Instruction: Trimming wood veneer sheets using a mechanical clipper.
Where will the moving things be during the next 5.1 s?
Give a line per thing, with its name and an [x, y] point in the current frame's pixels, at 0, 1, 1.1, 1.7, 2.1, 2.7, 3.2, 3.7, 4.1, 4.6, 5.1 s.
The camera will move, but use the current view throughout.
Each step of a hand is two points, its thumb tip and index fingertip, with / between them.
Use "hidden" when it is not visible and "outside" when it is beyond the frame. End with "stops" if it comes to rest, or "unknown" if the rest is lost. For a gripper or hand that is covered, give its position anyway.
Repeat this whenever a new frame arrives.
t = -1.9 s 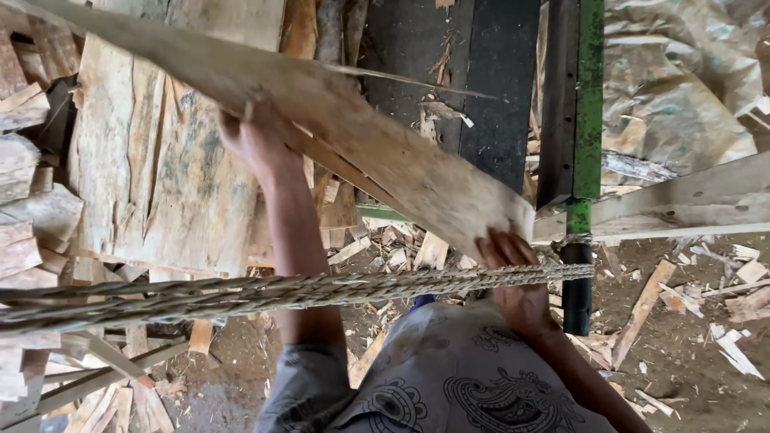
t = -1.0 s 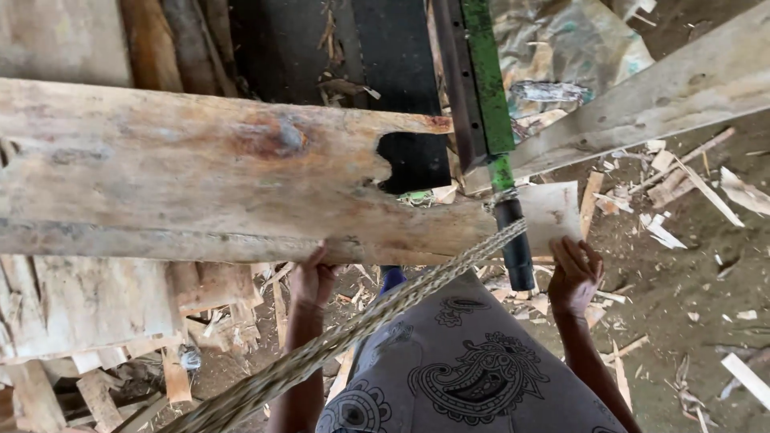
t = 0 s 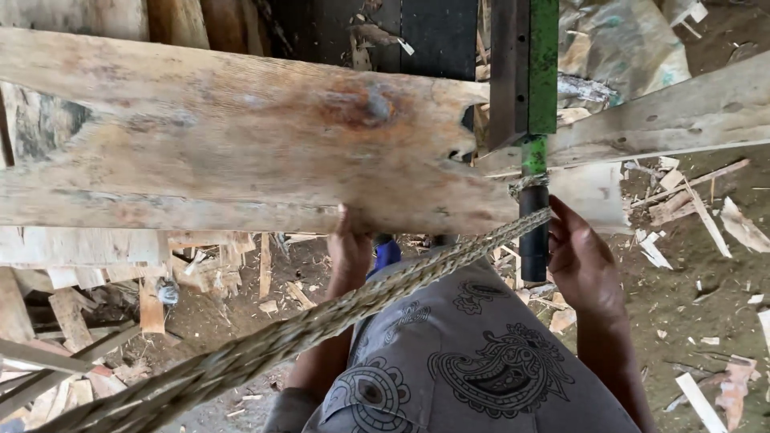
forked veneer sheet with reddish knot: [283, 150] [300, 156] [302, 156] [306, 165] [288, 156] [256, 152] [206, 95] [358, 55] [337, 23] outside [212, 56]
green clipper blade lever with black handle: [529, 66] [522, 70] [516, 71] [527, 62] [486, 71] [532, 42] outside stops
left hand: [340, 208]/[354, 207] [360, 207]/[377, 193] [362, 206]/[376, 191] [367, 213]/[375, 200] [379, 212]/[376, 203] [357, 227]/[346, 215] [264, 157]/[265, 146] [326, 139]/[325, 132] [377, 175]/[373, 173] [278, 98]/[272, 91] [230, 141]/[227, 134]
right hand: [590, 220]/[549, 199] [520, 233]/[541, 193] [511, 227]/[534, 193] [530, 215]/[547, 164] [481, 228]/[502, 202] [537, 238]/[555, 212] [485, 252]/[509, 225] [437, 206]/[446, 169] [446, 207]/[453, 189] [383, 181]/[389, 160] [418, 220]/[417, 209]

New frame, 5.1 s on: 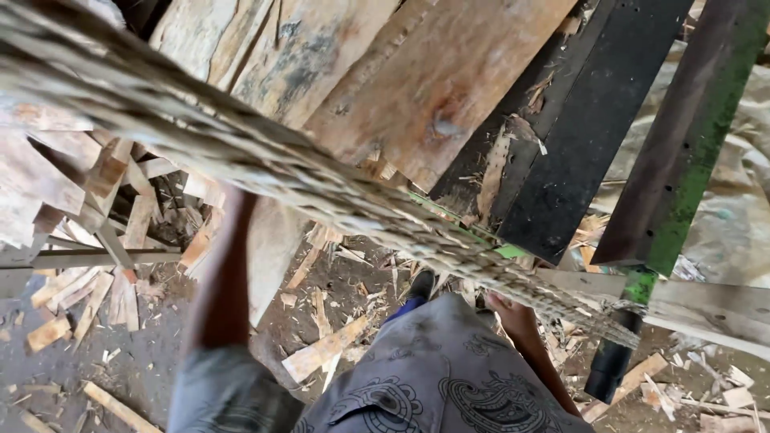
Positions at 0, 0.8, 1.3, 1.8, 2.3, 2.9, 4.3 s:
forked veneer sheet with reddish knot: [421, 90] [423, 104] [270, 126] [277, 165] [303, 110] [547, 58] [560, 111]
green clipper blade lever with black handle: [686, 138] [686, 138] [686, 138] [686, 138] [686, 138] [686, 138] [671, 152]
left hand: [393, 155]/[391, 149] [424, 199]/[426, 191] [43, 203]/[95, 174] [302, 237]/[301, 234] [359, 190]/[346, 173] [471, 124]/[470, 101] [461, 196]/[469, 175]
right hand: [490, 293]/[492, 283] [494, 286]/[500, 274] [492, 262]/[531, 243] [449, 276]/[459, 268] [452, 297]/[456, 283] [457, 272]/[464, 264] [574, 361]/[613, 327]

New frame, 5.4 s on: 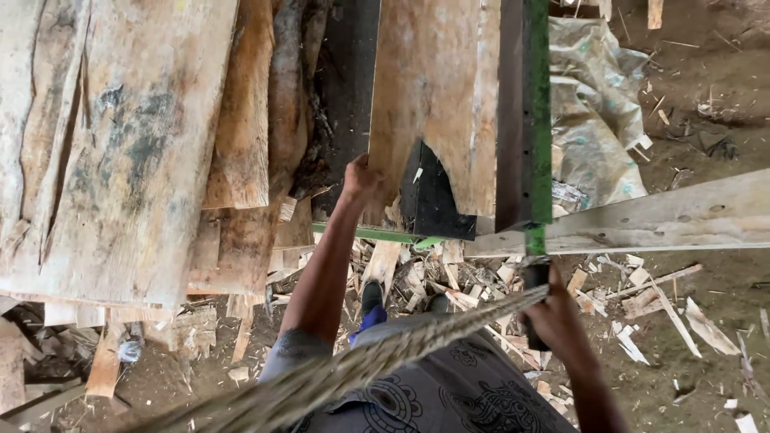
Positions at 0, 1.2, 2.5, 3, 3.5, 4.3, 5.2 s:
forked veneer sheet with reddish knot: [436, 84] [431, 74] [279, 38] [261, 92] [368, 114] [379, 97] [429, 99]
green clipper blade lever with black handle: [529, 114] [514, 93] [522, 35] [530, 58] [521, 110] [527, 105] [522, 115]
left hand: [380, 174]/[376, 154] [379, 175]/[377, 157] [301, 217]/[298, 196] [287, 252]/[279, 227] [328, 231]/[321, 219] [344, 226]/[346, 205] [369, 227]/[334, 214]
right hand: [519, 295]/[528, 260] [484, 287]/[495, 272] [503, 292]/[509, 276] [510, 312]/[512, 295] [503, 306]/[512, 287] stops

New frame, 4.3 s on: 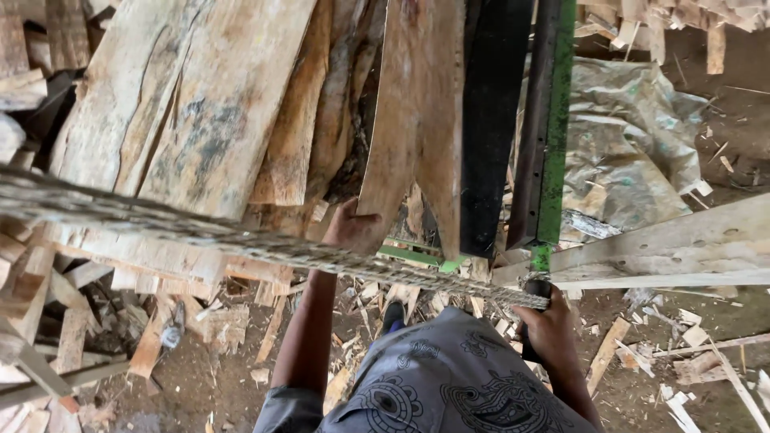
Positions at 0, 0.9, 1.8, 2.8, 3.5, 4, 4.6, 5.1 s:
forked veneer sheet with reddish knot: [419, 108] [463, 119] [458, 122] [466, 101] [465, 84] [431, 44] [445, 129] [445, 130]
green clipper blade lever with black handle: [550, 126] [542, 135] [545, 133] [547, 119] [542, 101] [536, 98] [540, 113] [535, 122]
left hand: [375, 216]/[379, 199] [396, 227]/[367, 213] [401, 226]/[403, 214] [413, 177]/[410, 165] [409, 170]/[416, 160] [398, 145]/[406, 118] [401, 245]/[375, 223] [396, 252]/[385, 243]
right hand: [514, 310]/[526, 294] [514, 308]/[524, 291] [521, 310]/[531, 293] [526, 306]/[537, 280] [514, 306]/[528, 285] stops

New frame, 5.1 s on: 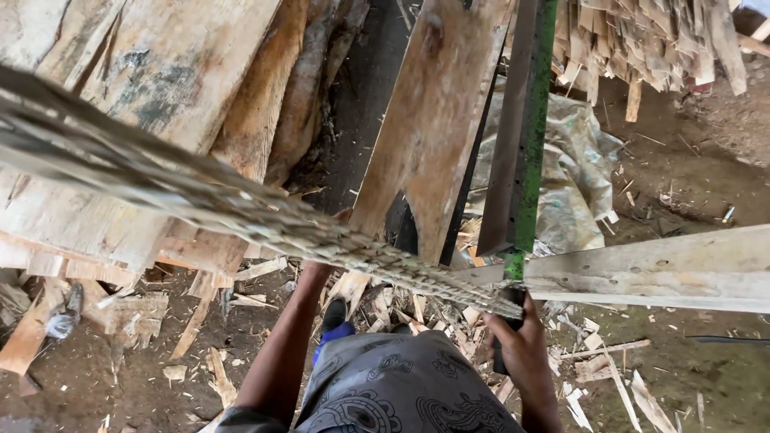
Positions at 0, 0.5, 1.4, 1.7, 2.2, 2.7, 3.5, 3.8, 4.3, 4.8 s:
forked veneer sheet with reddish knot: [423, 126] [433, 132] [430, 128] [434, 133] [431, 143] [433, 131] [451, 114] [450, 110] [450, 109] [446, 88]
green clipper blade lever with black handle: [525, 132] [533, 121] [532, 129] [536, 131] [524, 134] [520, 143] [519, 154] [541, 148] [520, 140] [536, 118]
left hand: [363, 248]/[350, 237] [353, 254]/[355, 242] [362, 246]/[362, 224] [357, 258]/[358, 236] [359, 266]/[362, 248] [367, 250]/[366, 230] [393, 204]/[395, 187] [389, 201]/[393, 185] [391, 203]/[389, 192] [382, 198]/[380, 186]
right hand: [489, 315]/[500, 294] [494, 319]/[506, 294] [501, 325]/[517, 293] [503, 330]/[519, 293] [492, 330]/[508, 295] [483, 330]/[508, 292] [480, 318]/[499, 296] [506, 315]/[527, 288] [483, 330]/[496, 310] [495, 324]/[510, 304]

